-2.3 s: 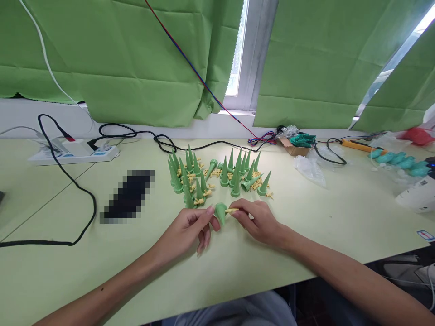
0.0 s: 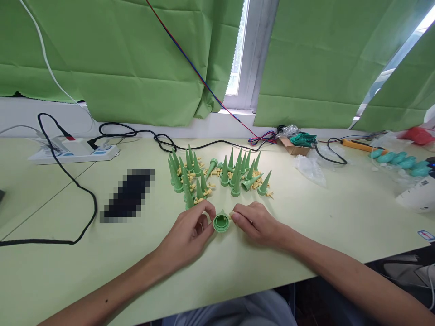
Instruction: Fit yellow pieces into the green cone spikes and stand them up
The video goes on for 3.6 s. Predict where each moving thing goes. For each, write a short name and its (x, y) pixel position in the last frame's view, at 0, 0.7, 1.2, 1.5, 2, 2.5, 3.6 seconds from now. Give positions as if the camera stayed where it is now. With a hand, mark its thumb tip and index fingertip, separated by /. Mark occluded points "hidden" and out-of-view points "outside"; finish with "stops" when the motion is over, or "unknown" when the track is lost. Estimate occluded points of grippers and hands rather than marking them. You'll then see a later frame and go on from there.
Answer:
small yellow valve piece: (232, 216) (228, 220) (228, 220) (228, 224) (226, 225) (226, 221) (229, 210)
left hand: (220, 223)/(215, 223) (222, 217)/(221, 230) (224, 221)/(222, 226) (226, 229)/(222, 231) (221, 234)/(228, 232) (218, 228)/(226, 224) (216, 210)/(216, 211)
right hand: (232, 215)/(240, 227) (229, 223)/(230, 227) (228, 225)/(229, 227) (228, 226)/(232, 231) (227, 226)/(239, 233) (226, 221)/(233, 229) (232, 210)/(234, 219)

